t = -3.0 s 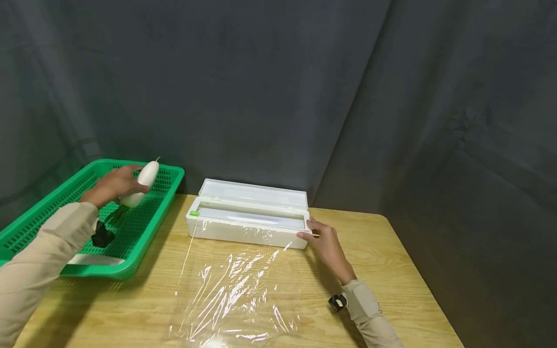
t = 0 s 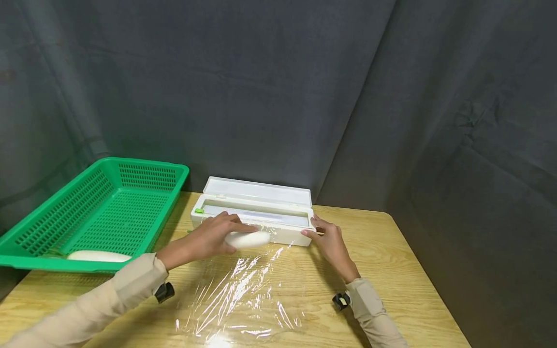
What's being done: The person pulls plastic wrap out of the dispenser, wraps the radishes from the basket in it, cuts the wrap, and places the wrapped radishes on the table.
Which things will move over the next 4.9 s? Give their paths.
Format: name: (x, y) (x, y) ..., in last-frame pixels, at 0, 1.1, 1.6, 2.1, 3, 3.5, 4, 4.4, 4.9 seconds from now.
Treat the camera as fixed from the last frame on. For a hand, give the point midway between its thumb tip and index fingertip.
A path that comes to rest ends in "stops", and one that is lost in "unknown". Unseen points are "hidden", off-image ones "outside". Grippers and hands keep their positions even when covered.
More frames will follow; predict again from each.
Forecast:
white radish with green top: (245, 239) (252, 286) (252, 286) (249, 281) stops
clear plastic wrap sheet: (244, 288) (244, 288) (244, 288) (244, 288) (244, 288) (250, 290) (249, 289) (250, 280) (251, 270)
left hand: (247, 243) (258, 291) (257, 293) (253, 289) (225, 313) (211, 330) (197, 329) (201, 309) (208, 273)

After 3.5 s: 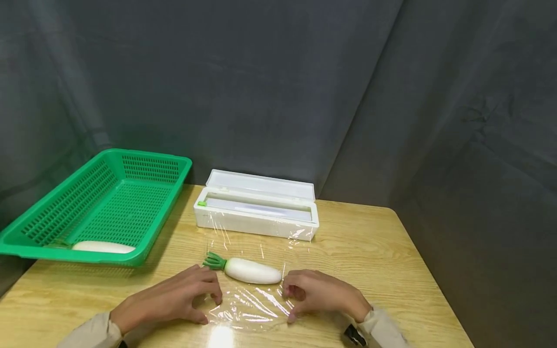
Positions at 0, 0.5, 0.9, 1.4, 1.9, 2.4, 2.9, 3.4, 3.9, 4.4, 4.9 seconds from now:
white radish with green top: (249, 271) (249, 271) (249, 271) (249, 271) (249, 271) (253, 273) (251, 264) (252, 259) (253, 255) stops
clear plastic wrap sheet: (252, 284) (251, 283) (252, 275) (253, 265) (256, 259) (257, 257) (256, 250) (256, 246) stops
left hand: (213, 321) (200, 320) (204, 301) (210, 266) (217, 246) (239, 268) (240, 266) (239, 260) (240, 258) (240, 253) (237, 253)
right hand: (291, 313) (302, 317) (304, 307) (304, 279) (302, 265) (280, 275) (270, 274) (273, 267) (281, 262) (277, 262) (279, 266)

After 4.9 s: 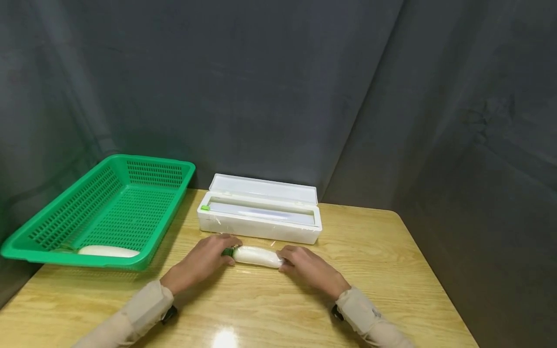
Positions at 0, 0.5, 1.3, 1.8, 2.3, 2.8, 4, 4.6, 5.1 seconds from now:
small green slide cutter: (205, 208) (205, 208) (205, 208) (205, 208) (205, 208) (205, 208) (206, 208) (227, 211) (264, 216)
left hand: (240, 256) (238, 253) (207, 209) stops
right hand: (282, 269) (282, 269) (280, 264) (277, 257) (254, 232) (233, 215) (211, 213) (230, 215) (269, 223)

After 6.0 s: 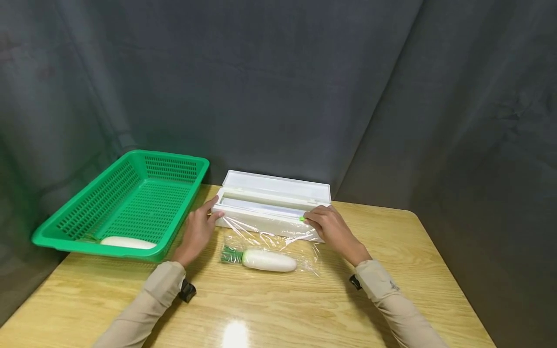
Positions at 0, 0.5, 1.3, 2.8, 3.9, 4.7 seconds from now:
clear plastic wrap sheet: (270, 248) (270, 248) (270, 248) (269, 249) (266, 260) (267, 255)
small green slide cutter: (303, 219) (322, 222) (328, 224) stops
left hand: (221, 205) (221, 205) (221, 206) (258, 263) (255, 278) (263, 268)
right hand: (307, 222) (327, 224) (336, 227) (281, 267) (277, 278) (277, 263)

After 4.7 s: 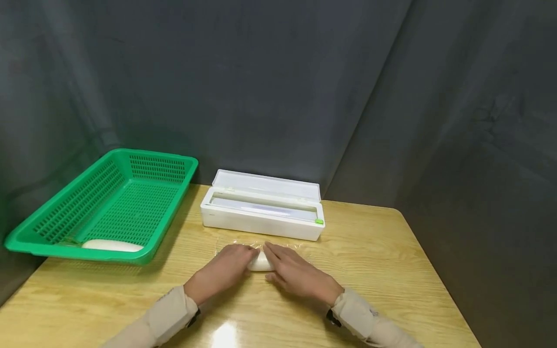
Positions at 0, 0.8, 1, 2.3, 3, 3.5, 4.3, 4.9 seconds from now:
white radish with green top: (259, 261) (262, 252) (260, 251) (266, 248) (265, 247) stops
left hand: (254, 269) (254, 257) (254, 258) (257, 247) (257, 249) (245, 253) (233, 251) (239, 248)
right hand: (268, 263) (267, 254) (268, 254) (301, 258) (292, 250) (283, 256) (278, 251) (272, 250)

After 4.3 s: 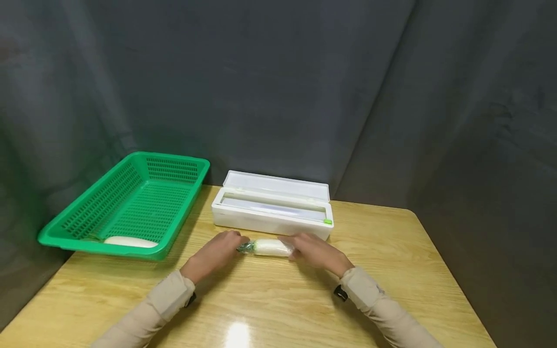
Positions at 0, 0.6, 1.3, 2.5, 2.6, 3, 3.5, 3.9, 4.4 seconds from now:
white radish with green top: (271, 247) (270, 247) (268, 246) (273, 245) (276, 244) (289, 234) (325, 215) (348, 221) (350, 229)
clear plastic wrap sheet: (271, 247) (270, 247) (268, 246) (273, 245) (276, 244) (289, 234) (325, 215) (348, 221) (350, 229)
left hand: (242, 249) (248, 247) (253, 247) (228, 206) stops
right hand: (286, 250) (280, 249) (276, 250) (281, 248) (284, 248) (298, 240) (330, 222) (353, 230) (354, 237)

